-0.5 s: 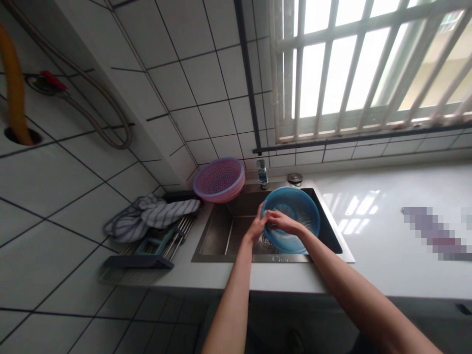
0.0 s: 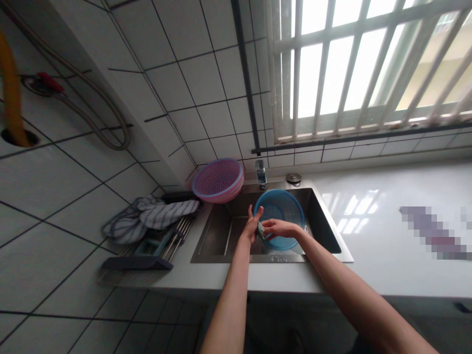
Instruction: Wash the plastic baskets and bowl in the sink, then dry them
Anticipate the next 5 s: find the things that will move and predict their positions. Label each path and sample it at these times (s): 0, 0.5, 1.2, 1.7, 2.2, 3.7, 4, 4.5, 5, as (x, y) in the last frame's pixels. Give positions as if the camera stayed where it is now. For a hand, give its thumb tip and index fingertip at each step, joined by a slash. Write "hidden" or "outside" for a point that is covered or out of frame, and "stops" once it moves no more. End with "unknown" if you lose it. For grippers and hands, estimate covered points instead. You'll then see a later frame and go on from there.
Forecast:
blue plastic basket: (280, 219) (290, 222) (287, 224) (280, 220) (287, 219) (285, 221) (290, 220) (292, 219) (287, 222)
green dishcloth: (261, 230) (265, 220) (268, 211) (263, 226) (261, 222) (261, 225) (271, 206) (276, 202) (270, 208)
left hand: (263, 207)/(256, 205) (263, 207)/(266, 205) (265, 209)/(268, 205) (264, 208)/(261, 206) (262, 206)/(272, 213) (264, 207)/(265, 202) (268, 209)/(268, 201) (277, 216)/(270, 206) (268, 207)/(269, 204)
right hand: (260, 232)/(260, 232) (262, 222)/(265, 223) (265, 212)/(264, 213) (260, 225)/(260, 225) (258, 228)/(260, 227) (258, 225)/(258, 225) (267, 205)/(266, 205) (275, 199)/(276, 200) (268, 205)/(268, 208)

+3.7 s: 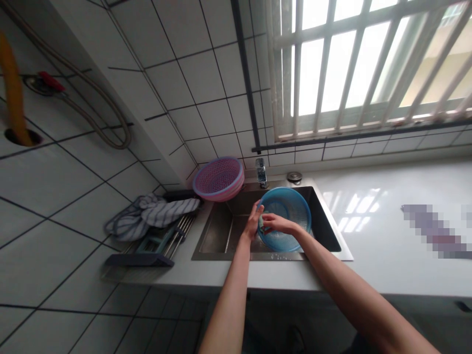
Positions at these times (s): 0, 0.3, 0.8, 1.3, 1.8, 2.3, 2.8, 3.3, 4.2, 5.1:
green dishcloth: (261, 223) (271, 204) (276, 201) (270, 206) (276, 202) (271, 204) (268, 205) (276, 200) (264, 212) (269, 204)
left hand: (263, 206)/(264, 200) (268, 208)/(267, 200) (277, 214)/(270, 205) (267, 206)/(269, 202) stops
right hand: (258, 224)/(257, 224) (267, 203)/(266, 204) (275, 197)/(276, 199) (268, 203)/(267, 206) (273, 199)/(272, 201) (268, 203)/(267, 205) (266, 208)/(265, 209) (274, 197)/(274, 200) (262, 219)/(263, 220) (265, 208)/(265, 209)

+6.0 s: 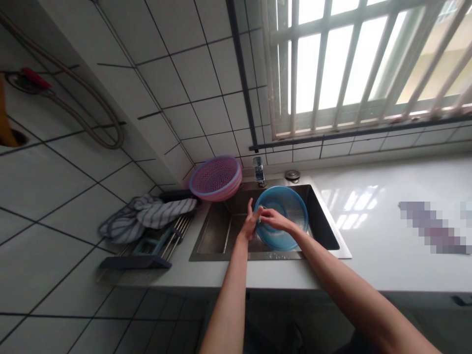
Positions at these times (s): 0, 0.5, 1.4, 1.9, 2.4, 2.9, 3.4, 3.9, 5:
green dishcloth: (260, 216) (262, 214) (272, 202) (270, 203) (262, 215) (258, 223) (259, 221) (265, 207) (261, 215)
left hand: (260, 207)/(256, 198) (260, 205)/(262, 200) (263, 207)/(266, 200) (262, 206)/(267, 200) (262, 205)/(266, 202) (259, 205)/(259, 202) (257, 203)/(260, 199) (263, 206)/(265, 201) (260, 205)/(265, 200)
right hand: (256, 217)/(258, 221) (257, 223)/(259, 225) (268, 199)/(267, 202) (269, 198)/(268, 201) (260, 212)/(261, 214) (256, 222)/(258, 224) (260, 228)/(266, 230) (261, 210)/(262, 214) (260, 219)/(264, 222)

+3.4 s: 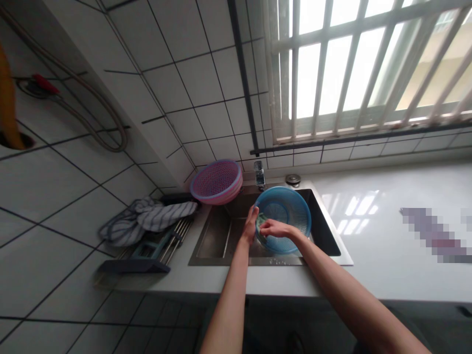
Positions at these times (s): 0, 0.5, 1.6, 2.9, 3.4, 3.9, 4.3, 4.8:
blue plastic basket: (283, 219) (288, 223) (289, 223) (286, 223) (281, 219) (276, 215) (273, 212) (284, 215)
green dishcloth: (260, 225) (266, 211) (262, 219) (260, 227) (259, 222) (280, 208) (276, 200) (269, 218)
right hand: (260, 232)/(267, 235) (262, 214)/(263, 218) (261, 223)/(265, 227) (259, 226)/(264, 230) (260, 228)/(267, 230) (284, 198)/(283, 200) (287, 197)/(285, 195) (265, 215)/(266, 216)

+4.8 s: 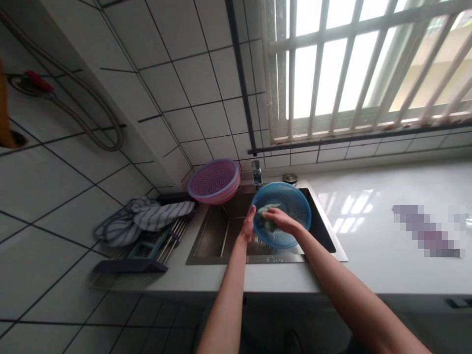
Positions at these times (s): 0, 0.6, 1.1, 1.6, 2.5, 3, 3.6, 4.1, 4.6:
green dishcloth: (266, 217) (259, 216) (259, 226) (258, 216) (262, 211) (264, 207) (263, 209) (265, 205) (269, 203)
right hand: (262, 214)/(264, 215) (255, 219)/(256, 219) (254, 227)/(257, 228) (255, 223)/(260, 225) (259, 210)/(259, 212) (262, 204)/(262, 208) (262, 205)/(261, 206) (260, 206)/(259, 207) (267, 200)/(265, 201)

